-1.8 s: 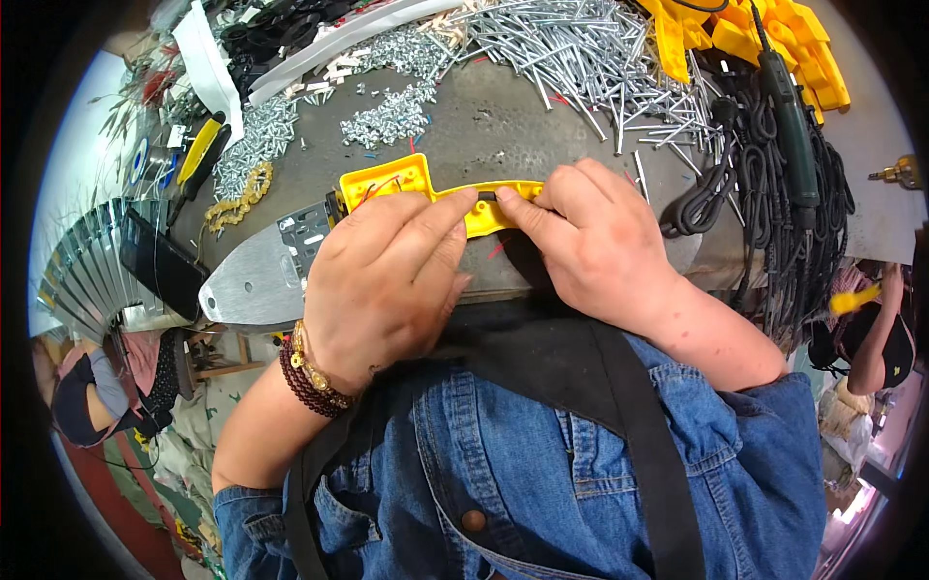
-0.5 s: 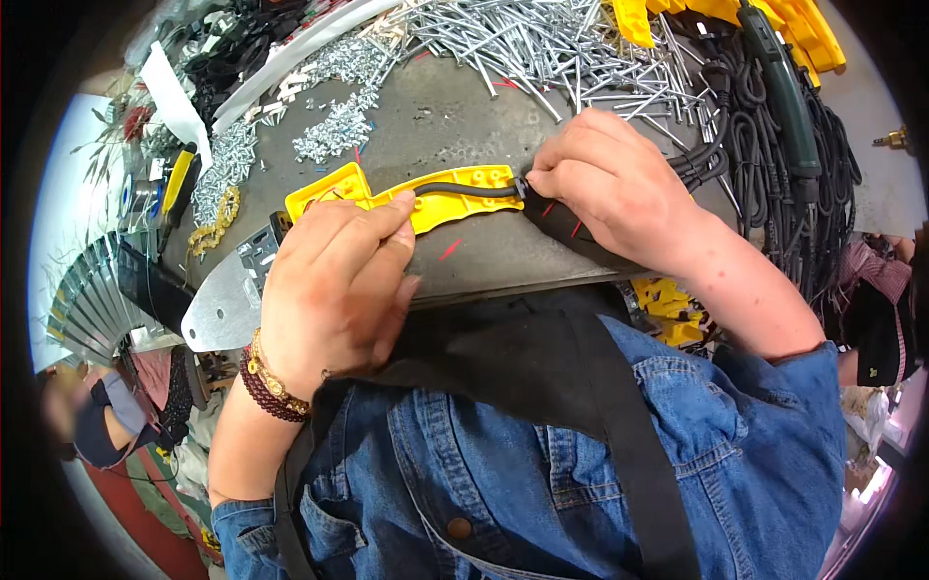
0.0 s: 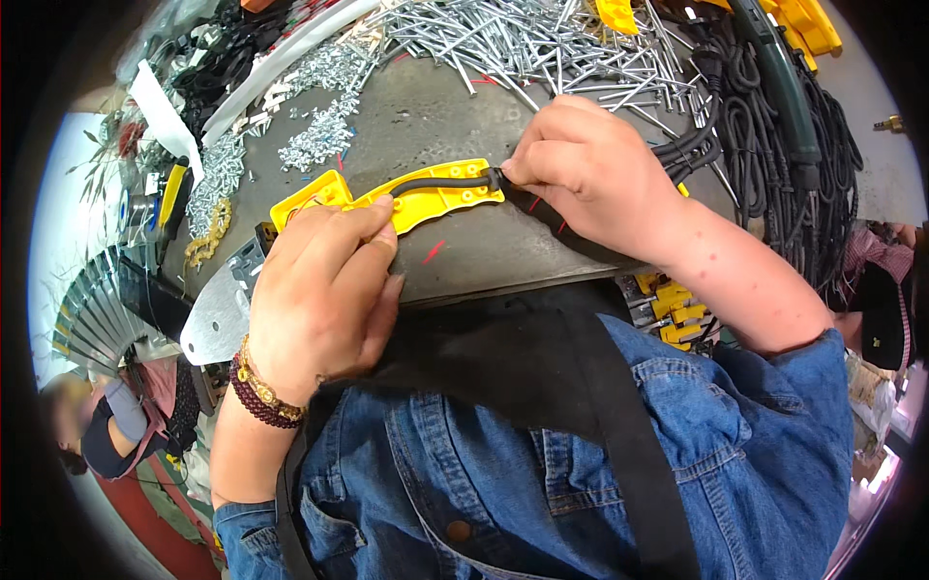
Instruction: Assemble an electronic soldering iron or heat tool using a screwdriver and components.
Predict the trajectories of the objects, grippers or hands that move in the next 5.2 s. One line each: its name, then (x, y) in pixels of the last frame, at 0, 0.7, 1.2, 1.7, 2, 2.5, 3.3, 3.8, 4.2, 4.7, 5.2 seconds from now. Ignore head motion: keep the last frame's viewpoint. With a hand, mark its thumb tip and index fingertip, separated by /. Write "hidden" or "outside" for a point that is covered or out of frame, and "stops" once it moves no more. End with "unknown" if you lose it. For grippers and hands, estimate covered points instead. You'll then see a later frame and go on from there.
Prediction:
heat tool body with metal plate and yellow housing: (293, 215) (288, 248) (290, 257) (291, 263) (301, 260) (281, 272) (266, 289) (270, 312) (259, 314) stops
black bundled power cord: (685, 154) (575, 67) stops
yellow plastic housing cover: hidden outside (709, 48) (654, 6) (590, 45) (364, 221) (344, 259) (334, 253) (300, 244) stops
left hand: (379, 281)/(396, 233) (463, 288)/(476, 190) (466, 283)/(482, 178) (470, 282)/(478, 183) (470, 270)/(478, 181) (434, 385)/(452, 335) (325, 305)/(292, 238) (304, 247)/(297, 231) (274, 249)/(288, 237) (244, 212)/(221, 170) (466, 49)/(466, 40)
right hand: (531, 182)/(528, 176) outside (768, 65)/(744, 35) (552, 81)/(515, 55) (473, 134)/(473, 90) (420, 216)/(393, 158) (377, 189)/(439, 189) (341, 168)/(409, 163) (473, 57)/(539, 71) (534, 53)/(563, 44) (557, 2)/(578, 11)

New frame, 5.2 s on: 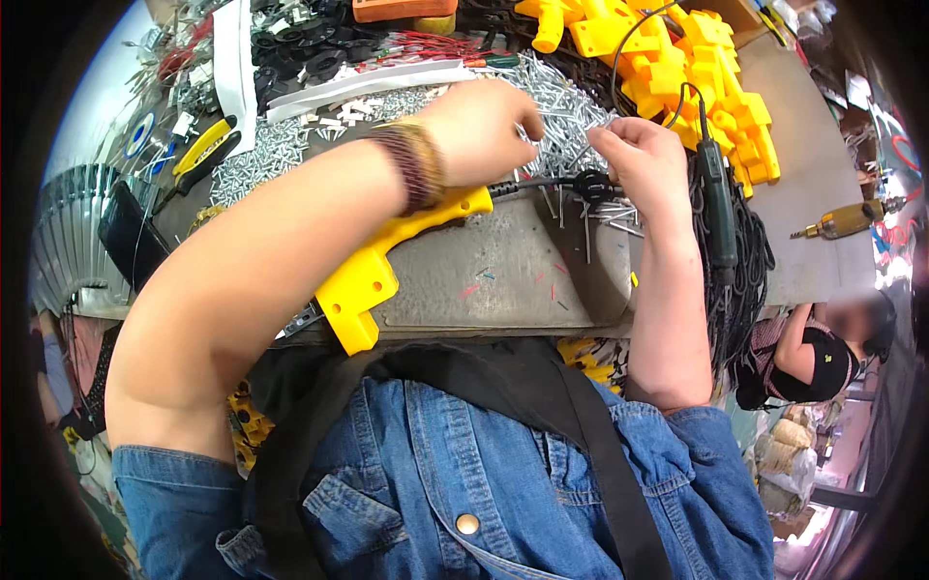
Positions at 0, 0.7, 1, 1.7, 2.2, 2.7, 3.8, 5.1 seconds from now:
long silver bolt: (584, 151) (582, 220) (524, 244) (414, 260) (402, 267) stops
long silver bolt: hidden (499, 51) (331, 138) (399, 129) (416, 124) (353, 197) stops
left hand: (532, 153)/(527, 144) (510, 80)/(503, 69) (343, 144)/(356, 122) (406, 139)/(403, 138) (416, 137)/(411, 141) (355, 173)/(351, 154) (295, 204)/(296, 185) (313, 163)/(305, 151)
right hand: (592, 138)/(598, 144) (590, 242)/(589, 237) (549, 254)/(549, 241) (455, 261)/(450, 254) (445, 270)/(427, 259) (391, 113)/(386, 99) (357, 157)/(343, 146) (409, 281)/(385, 275)

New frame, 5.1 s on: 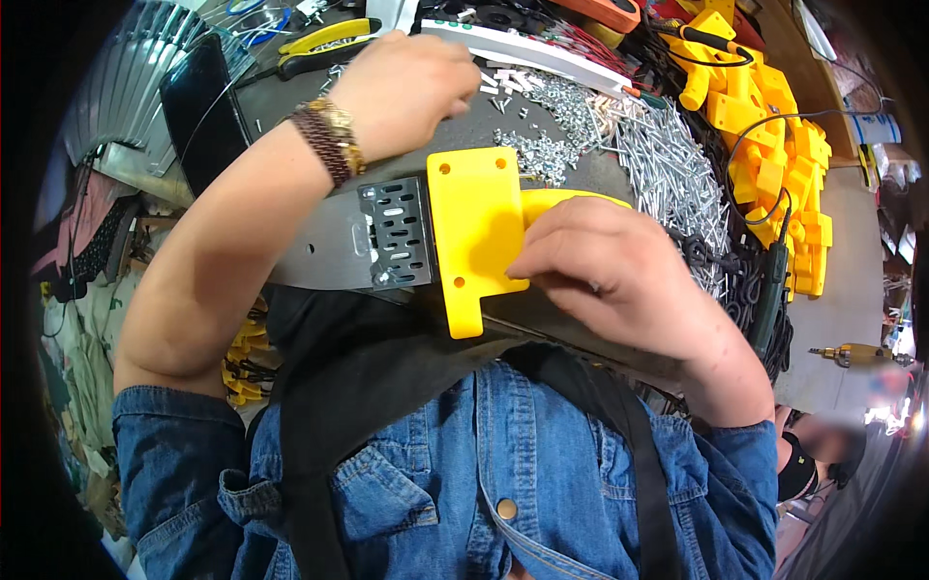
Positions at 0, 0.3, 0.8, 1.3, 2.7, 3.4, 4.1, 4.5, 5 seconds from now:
heat tool body with metal plate and yellow housing: (409, 232) (409, 232) (409, 232) (409, 232) (409, 232) (409, 232) (460, 279) (451, 283) hidden
yellow plastic housing cover: (482, 225) (482, 225) (482, 225) (482, 225) (482, 225) (482, 225) (499, 276) (493, 274) (487, 274)
dark green electric screwdriver: (769, 297) (769, 297) (769, 297) (769, 297) (784, 280) (780, 325) (795, 265) (795, 257) (790, 250)
left hand: (456, 108)/(453, 92) (428, 125)/(427, 105) (462, 118)/(469, 95) (476, 91)/(474, 79) (488, 103)/(493, 95) (605, 185)/(584, 175) (589, 228)/(598, 196) (584, 225)/(586, 205) (570, 230)/(582, 201)
right hand: (550, 284)/(532, 269) (547, 308)/(528, 285) (520, 167)/(506, 151) (602, 177)/(600, 163) (758, 273)/(773, 264) (779, 343)/(797, 268) (812, 321)/(796, 211) (813, 301)/(790, 193) (818, 343)/(788, 214)

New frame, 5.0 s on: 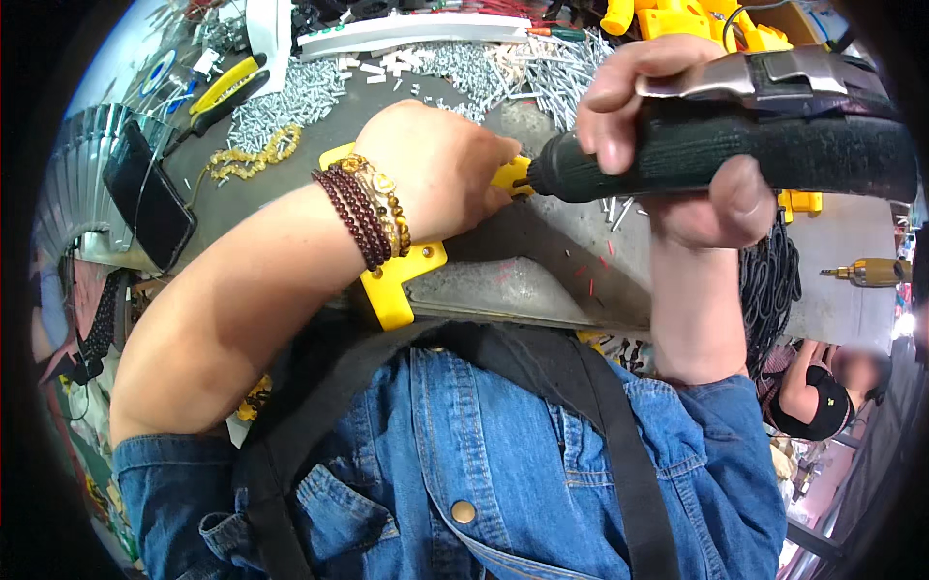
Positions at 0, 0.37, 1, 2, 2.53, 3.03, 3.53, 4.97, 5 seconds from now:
heat tool body with metal plate and yellow housing: hidden hidden hidden (347, 268) (336, 275) (330, 278) (332, 286) stops
yellow plastic housing cover: (404, 267) (408, 268) (409, 272) (396, 217) (385, 219) (379, 217) (389, 231) (400, 231) (402, 233)
dark green electric screwdriver: (726, 142) (729, 119) (697, 95) (362, 465) (452, 486) (272, 448) (128, 248) hidden hidden
left hand: (493, 198)/(504, 163) (490, 202)/(494, 153) (495, 201)/(497, 161) (371, 209)/(353, 165) (386, 206)/(371, 144) (385, 206)/(380, 145) (386, 217)/(379, 156) (393, 229)/(390, 156) (396, 238)/(397, 165)
right hand: (810, 273)/(706, 92) (789, 154)/(682, 45) (790, 134)/(666, 37) (411, 578)/(230, 358) outside outside/(212, 435) unknown

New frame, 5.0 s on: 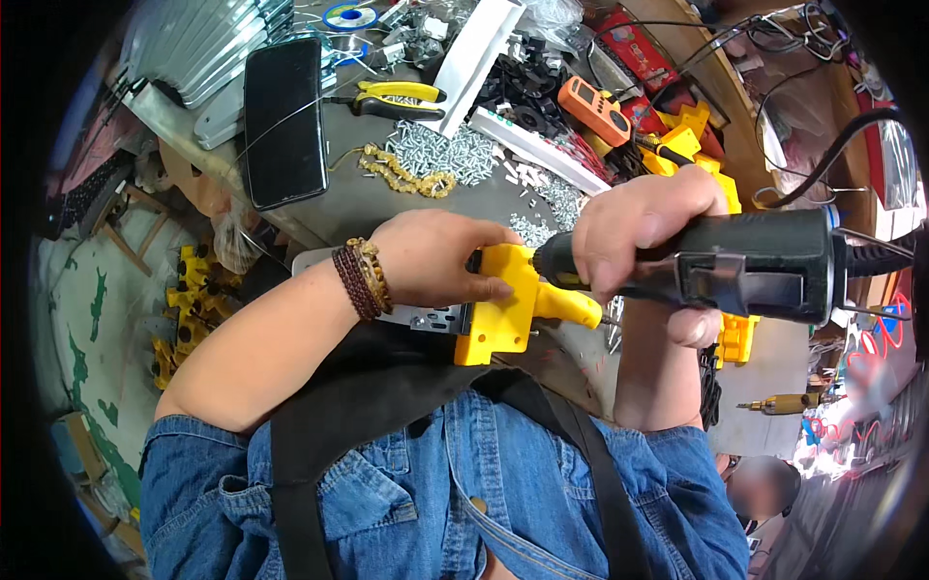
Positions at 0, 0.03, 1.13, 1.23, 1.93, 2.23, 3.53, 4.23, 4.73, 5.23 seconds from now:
heat tool body with metal plate and yellow housing: (447, 316) (449, 317) (469, 298) (469, 298) (469, 298) (469, 298) (469, 298) (474, 309) (476, 300) (476, 300)
dark green electric screwdriver: (697, 264) (702, 266) (668, 348) (661, 347) (642, 330) (642, 334) (633, 316) (632, 308) (630, 316) (627, 323)
left hand: (507, 296)/(508, 243) (506, 303)/(510, 251) (522, 178)/(520, 176) (525, 182)/(523, 180) (460, 246)/(459, 240) (463, 253)/(459, 249) (463, 240)/(459, 223) (447, 327)/(514, 259) (462, 291)/(508, 229) (460, 209)/(469, 207)
right hand: (693, 376)/(647, 224) (701, 379)/(644, 230) (718, 363)/(708, 328) (715, 361)/(705, 327) (700, 339)/(684, 307) (699, 344)/(685, 315) (690, 324)/(672, 291) (690, 313)/(672, 295) (692, 322)/(671, 290) (685, 333)/(668, 296)

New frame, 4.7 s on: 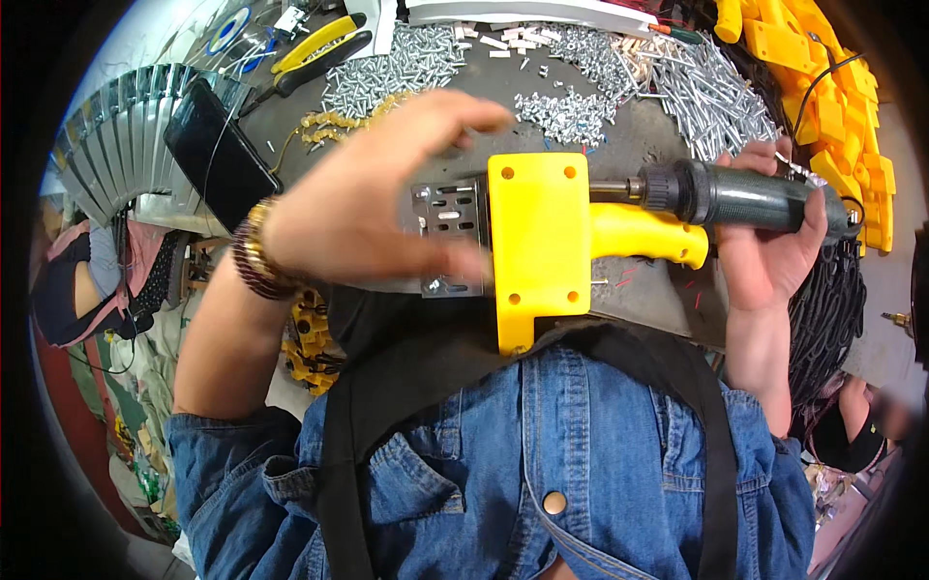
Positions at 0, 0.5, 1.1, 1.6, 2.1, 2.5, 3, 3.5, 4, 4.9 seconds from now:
dark green electric screwdriver: (740, 197) (739, 210) (746, 218) (744, 212) (741, 210) (744, 212) (745, 215) (745, 217) stops
yellow and black pliers: (312, 57) (312, 57) (312, 57) (312, 57) (312, 57) (312, 57) (312, 57) (312, 57) (312, 57) (216, 93)
small silver nut: hidden hidden (461, 190) (462, 189) (465, 190) (470, 189) (472, 192) (479, 181) hidden hidden
left hand: (463, 231)/(491, 123) (431, 124)/(441, 116) (451, 200)/(442, 186) (446, 202)/(440, 189) (444, 200)/(446, 180) (445, 201)/(449, 176) (462, 205)/(457, 186) (462, 202)/(458, 193) (420, 178)/(420, 160) unknown
right hand: (829, 207)/(791, 151) (822, 225)/(789, 161) (830, 236)/(802, 185) (824, 227)/(794, 172) (826, 232)/(798, 185) (826, 234)/(799, 191) (826, 237)/(800, 189) (824, 240)/(801, 191) (823, 236)/(795, 178) (822, 238)/(791, 176)

